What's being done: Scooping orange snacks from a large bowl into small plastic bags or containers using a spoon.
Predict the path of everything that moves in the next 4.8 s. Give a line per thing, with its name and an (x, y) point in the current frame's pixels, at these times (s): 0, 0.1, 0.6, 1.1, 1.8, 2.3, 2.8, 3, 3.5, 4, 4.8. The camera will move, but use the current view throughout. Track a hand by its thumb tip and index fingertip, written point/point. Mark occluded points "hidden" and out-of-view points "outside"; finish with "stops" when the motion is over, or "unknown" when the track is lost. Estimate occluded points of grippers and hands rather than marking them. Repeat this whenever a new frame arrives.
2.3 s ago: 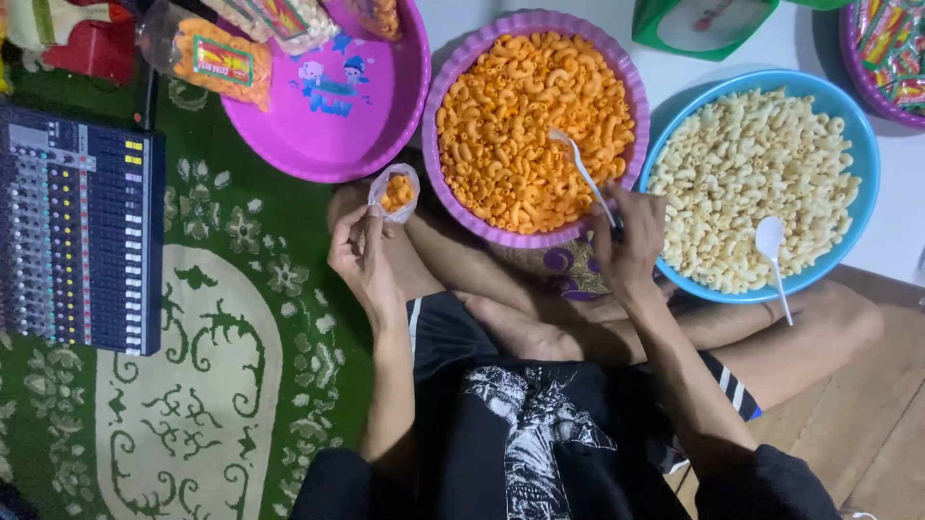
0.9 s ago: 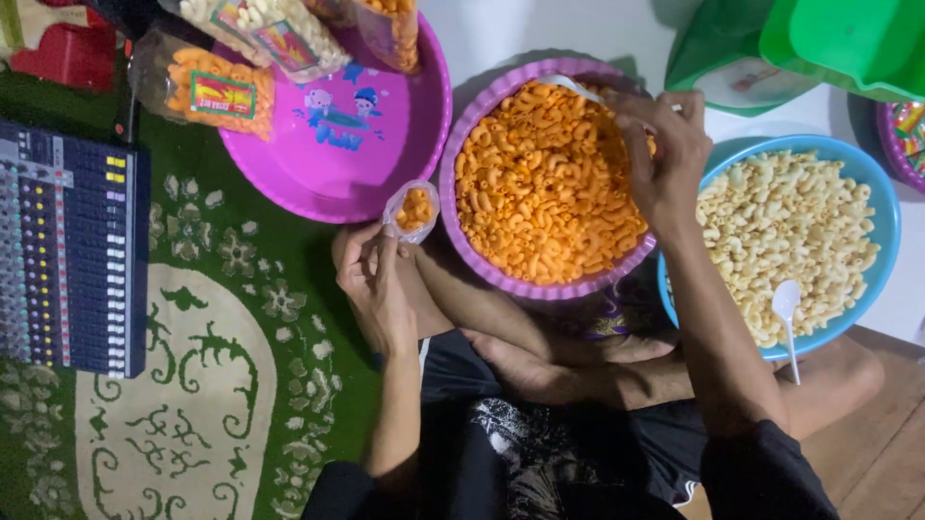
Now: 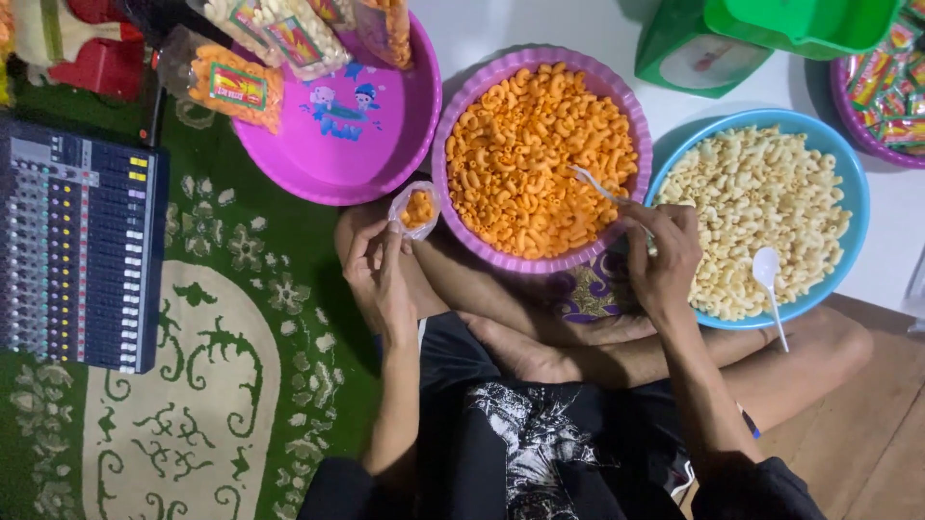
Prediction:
small clear plastic bag of orange snacks: (415, 211) (416, 216) (426, 234) (433, 234) (432, 231) (436, 231) (435, 229) (434, 230) (434, 229) (432, 227) (440, 232)
white plastic spoon: (607, 195) (612, 191) (605, 188) (603, 191) (608, 192) (592, 194) (587, 189) (589, 190) (582, 184) (589, 187) (615, 200)
left hand: (399, 226)/(396, 223) (403, 229)/(399, 224) (410, 246)/(408, 242) (413, 246)/(413, 245) (412, 243)/(411, 236) (417, 242)/(413, 236) (418, 244)/(414, 237) (416, 243)/(412, 237) (418, 242)/(413, 237) (414, 238)/(413, 234) (420, 245)/(419, 241)
right hand: (629, 216)/(620, 210) (639, 214)/(630, 205) (632, 198)/(623, 188) (635, 199)/(626, 191) (647, 199)/(634, 192) (625, 199)/(614, 194) (622, 193)/(611, 187) (629, 191)/(618, 186) (615, 188)/(603, 182) (627, 188)/(618, 184) (658, 206)/(649, 201)

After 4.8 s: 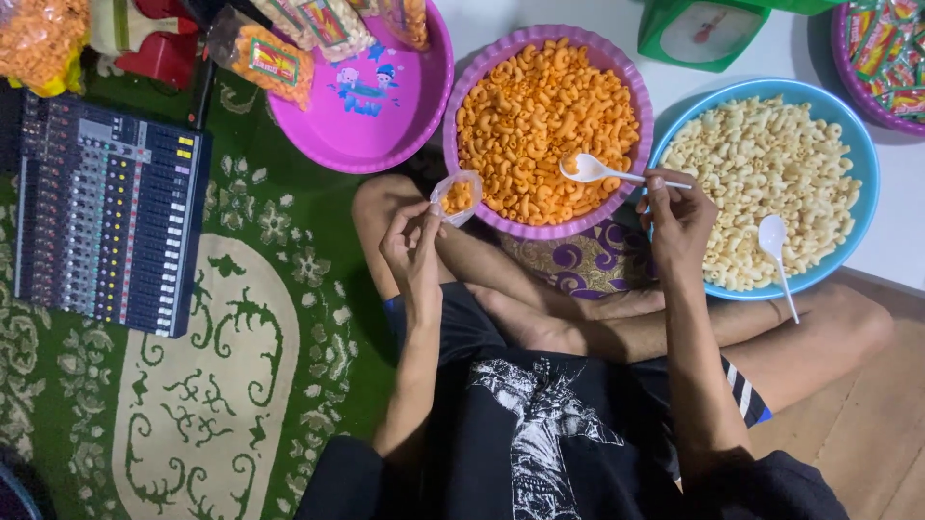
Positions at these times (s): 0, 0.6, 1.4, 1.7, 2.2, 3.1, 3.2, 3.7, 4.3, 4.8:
small clear plastic bag of orange snacks: (457, 196) (476, 196) (535, 191) (533, 192) (531, 195) (431, 172) (432, 173) (437, 175) (482, 181) (539, 190)
white plastic spoon: (620, 175) (629, 178) (569, 206) (568, 200) (569, 205) (632, 178) (626, 177) (624, 178) (626, 178) (572, 201)
left hand: (438, 207)/(437, 205) (456, 204)/(454, 200) (513, 196)/(511, 190) (510, 197)/(508, 191) (507, 198)/(507, 193) (412, 184)/(411, 182) (413, 184)/(412, 182) (418, 185)/(416, 182) (461, 185)/(457, 182) (516, 194)/(517, 188)
right hand: (660, 178)/(652, 175) (669, 184)/(660, 180) (608, 231)/(588, 227) (614, 230)/(589, 223) (609, 233)/(593, 227) (662, 186)/(657, 182) (653, 180)/(647, 181) (659, 181)/(649, 179) (666, 183)/(658, 180) (606, 238)/(588, 225)

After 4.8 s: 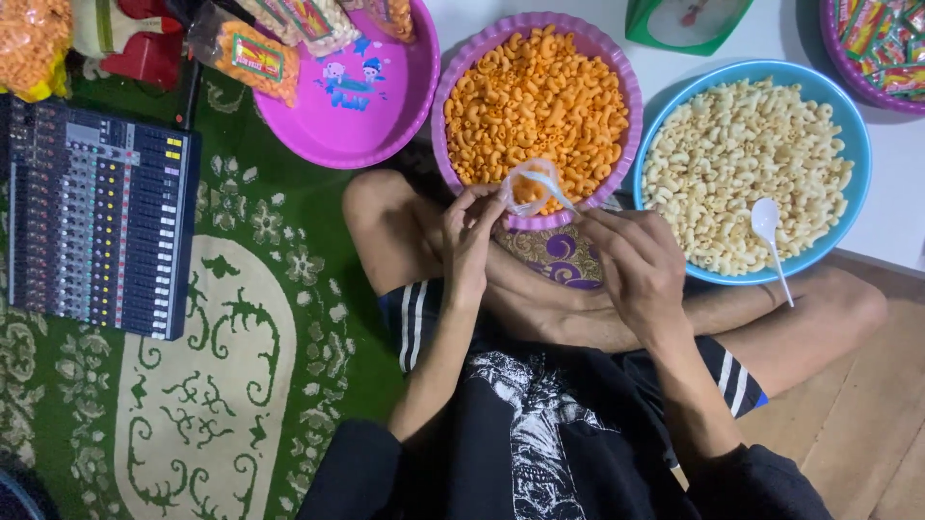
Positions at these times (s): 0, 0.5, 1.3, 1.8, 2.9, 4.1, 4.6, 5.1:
small clear plastic bag of orange snacks: (529, 188) (527, 194) (515, 207) (552, 228) (556, 235) (567, 229) stops
white plastic spoon: (559, 196) (550, 211) (600, 168) (588, 171) stops
left hand: (506, 192)/(507, 187) (504, 195)/(502, 192) (489, 201)/(490, 201) (521, 211)/(522, 209) (570, 245)/(560, 221) (542, 224)/(548, 217) (544, 216)/(542, 202) (555, 231)/(550, 236)
right hand: (593, 232)/(575, 220) (595, 241)/(577, 237) (611, 185)/(618, 175) (566, 252)/(566, 222) (569, 254)/(570, 232) (595, 214)/(591, 215) (592, 213)/(588, 212) (588, 221)/(585, 216)

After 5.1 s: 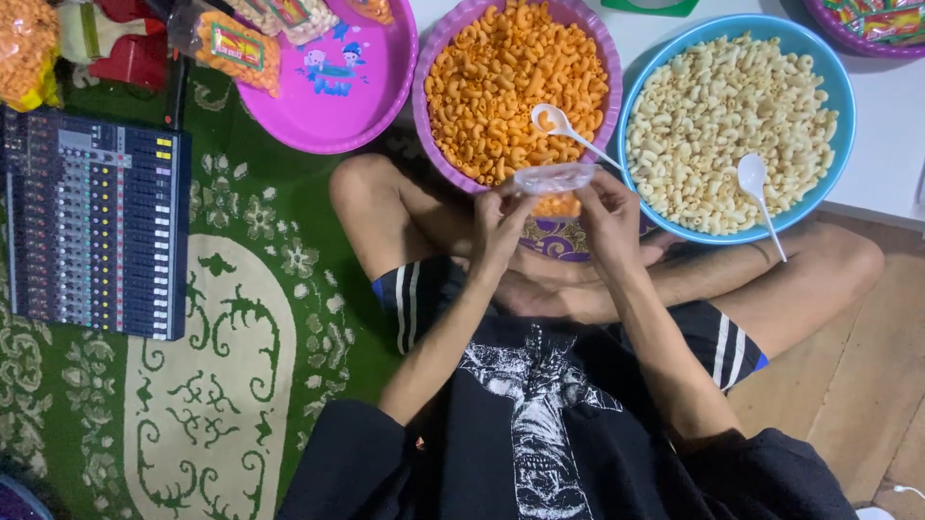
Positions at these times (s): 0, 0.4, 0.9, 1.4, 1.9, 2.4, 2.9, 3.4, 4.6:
small clear plastic bag of orange snacks: (554, 192) (550, 208) (552, 223) (560, 237) (557, 239) (563, 234) (573, 236) (562, 236) (562, 243)
left hand: (539, 197)/(535, 203) (543, 211)/(539, 199) (535, 213)/(532, 198) (484, 150)/(487, 144) (548, 189)/(546, 190) (559, 224)/(550, 215) (545, 170)/(541, 164) (558, 191)/(554, 192) (589, 262)/(585, 240)
right hand: (573, 184)/(570, 180) (542, 211)/(550, 206) (548, 221)/(555, 222) (553, 246)/(556, 242) (548, 253)/(554, 248) (554, 244)/(559, 242) (567, 246)/(571, 243) (554, 246)/(560, 243) (579, 253)/(570, 263)

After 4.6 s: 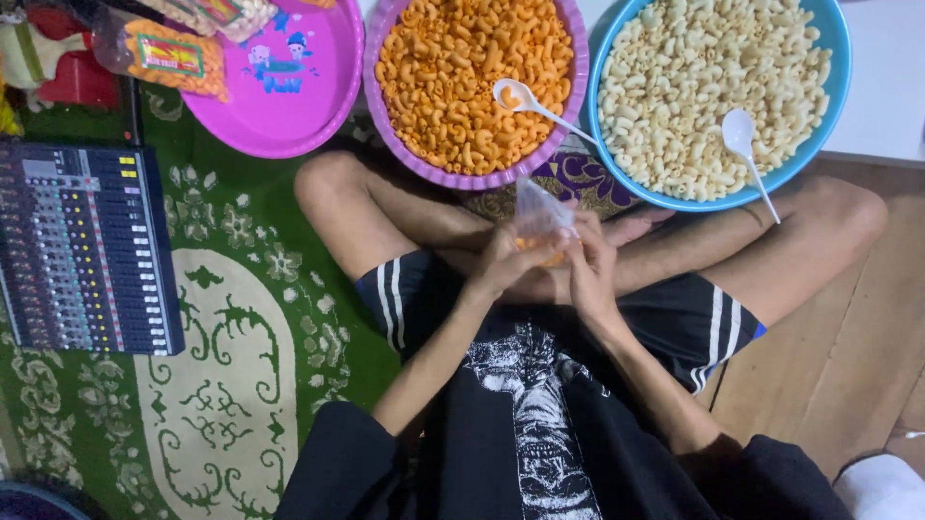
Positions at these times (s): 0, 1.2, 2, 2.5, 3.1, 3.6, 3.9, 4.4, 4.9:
small clear plastic bag of orange snacks: (542, 225) (545, 248) (545, 242) (526, 255) (524, 251) (527, 259) (534, 271) (530, 271) (533, 248)
left hand: (572, 244)/(567, 219) (548, 256)/(533, 268) (543, 250)/(543, 238) (522, 265)/(519, 261) (521, 266)/(516, 263) (514, 275)/(511, 266) (510, 277)/(514, 266) (502, 277)/(508, 269) (517, 266)/(511, 267)
right hand: (560, 235)/(552, 246) (552, 264)/(553, 242) (575, 237)/(582, 187) (671, 171)/(666, 169) (649, 175)/(645, 174) (567, 253)/(558, 245) (572, 261)/(565, 250) (570, 261)/(558, 245) (576, 240)/(563, 197)

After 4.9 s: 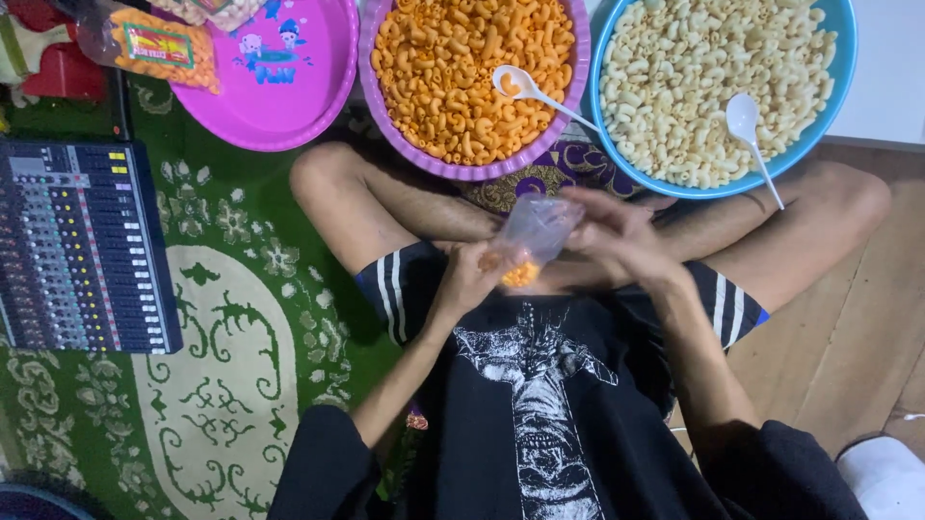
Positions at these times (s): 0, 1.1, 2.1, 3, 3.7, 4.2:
small clear plastic bag of orange snacks: (532, 241) (525, 220) (531, 225) (535, 239) (538, 244) (535, 257)
left hand: (516, 261)/(511, 261) (514, 231)/(519, 234) (515, 229)/(522, 242) (509, 198)/(515, 189) (454, 180)/(468, 171) (540, 224)/(539, 214)
right hand: (575, 234)/(562, 189) (536, 234)/(536, 221) (622, 155)/(584, 153) (539, 263)/(530, 252) (546, 272)/(534, 259) (541, 282)/(532, 271)

